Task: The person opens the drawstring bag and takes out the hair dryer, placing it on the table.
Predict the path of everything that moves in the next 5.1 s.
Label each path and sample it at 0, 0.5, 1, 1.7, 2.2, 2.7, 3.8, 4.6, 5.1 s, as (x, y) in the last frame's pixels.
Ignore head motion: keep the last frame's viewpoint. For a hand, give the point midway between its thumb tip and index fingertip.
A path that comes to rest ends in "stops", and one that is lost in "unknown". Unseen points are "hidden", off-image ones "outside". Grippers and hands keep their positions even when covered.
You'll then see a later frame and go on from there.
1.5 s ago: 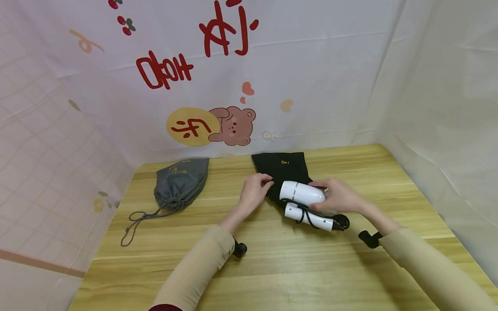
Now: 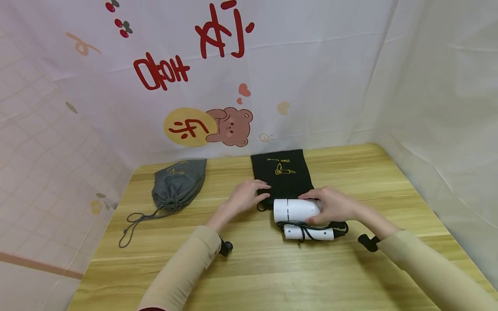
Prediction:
left hand: (271, 192) (269, 199) (267, 201) (266, 199) (246, 193) (215, 200) (174, 197) (178, 198) (189, 196)
right hand: (304, 212) (301, 214) (298, 214) (299, 211) (283, 194) (252, 194) (218, 205) (204, 209) (203, 203)

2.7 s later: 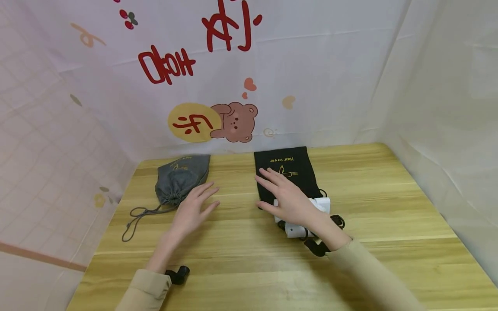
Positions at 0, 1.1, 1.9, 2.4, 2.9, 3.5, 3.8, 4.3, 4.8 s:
gray drawstring bag: (182, 179) (182, 179) (183, 177) (185, 178) (198, 179) (208, 179) (216, 179) (226, 179) (226, 180)
left hand: (219, 197) (177, 193) (182, 194) (192, 192) (206, 193) (215, 194) (223, 196) (235, 197) (232, 198)
right hand: (257, 191) (222, 201) (208, 205) (207, 199) (211, 196) (215, 201) (224, 204) (238, 208) (232, 207)

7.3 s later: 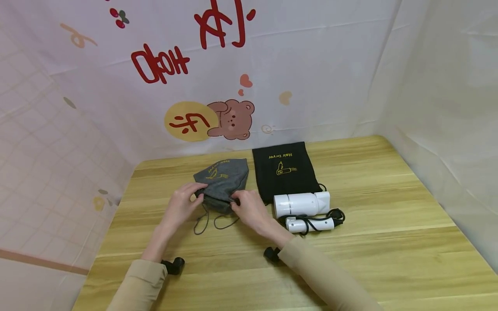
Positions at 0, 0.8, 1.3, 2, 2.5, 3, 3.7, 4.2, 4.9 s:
left hand: (205, 191) (212, 190) (218, 200) (197, 184) (200, 181) (198, 178) (186, 179) (185, 176) (206, 190)
right hand: (231, 201) (232, 204) (230, 205) (235, 194) (238, 199) (239, 204) stops

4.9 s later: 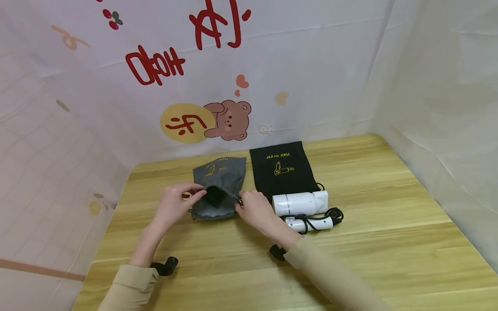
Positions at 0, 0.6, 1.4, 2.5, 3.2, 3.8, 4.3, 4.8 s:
gray drawstring bag: (219, 183) (218, 184) (218, 182) (218, 176) (217, 174) stops
dark green hair dryer: hidden hidden hidden (212, 194) (214, 193) (220, 189) stops
left hand: (204, 192) (197, 187) (205, 188) (193, 182) (194, 183) (199, 184) stops
right hand: (239, 207) (235, 201) (219, 207) (215, 193) (224, 192) (225, 187) (222, 187) (228, 188)

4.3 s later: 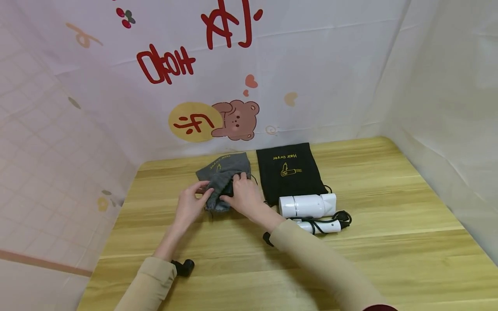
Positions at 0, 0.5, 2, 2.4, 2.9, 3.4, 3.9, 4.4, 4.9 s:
dark green hair dryer: (228, 190) (228, 190) (231, 193) (234, 197) (234, 198) (235, 197) (232, 194) (234, 199) (229, 199)
left hand: (211, 187) (208, 186) (211, 181) (216, 190) (218, 201) (213, 191) (214, 196) (211, 193) (206, 189)
right hand: (229, 187) (235, 189) (236, 192) (239, 197) (239, 196) (240, 193) (240, 186) (241, 199) (234, 201)

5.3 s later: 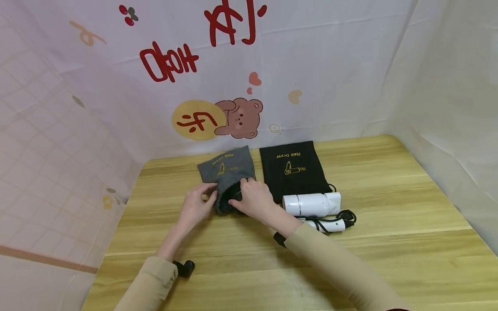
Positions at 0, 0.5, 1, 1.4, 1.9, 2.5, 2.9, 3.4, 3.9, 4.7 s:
dark green hair dryer: (231, 197) (229, 197) (233, 199) (233, 198) (231, 198) (233, 198) (233, 204) (233, 206) (236, 214) (234, 218)
left hand: (217, 190) (217, 188) (215, 185) (212, 182) (212, 190) (209, 184) (206, 182) (207, 181) (213, 181) (209, 193)
right hand: (236, 195) (233, 196) (239, 204) (242, 200) (240, 200) (245, 198) (242, 201) (246, 202) (246, 208) (242, 212)

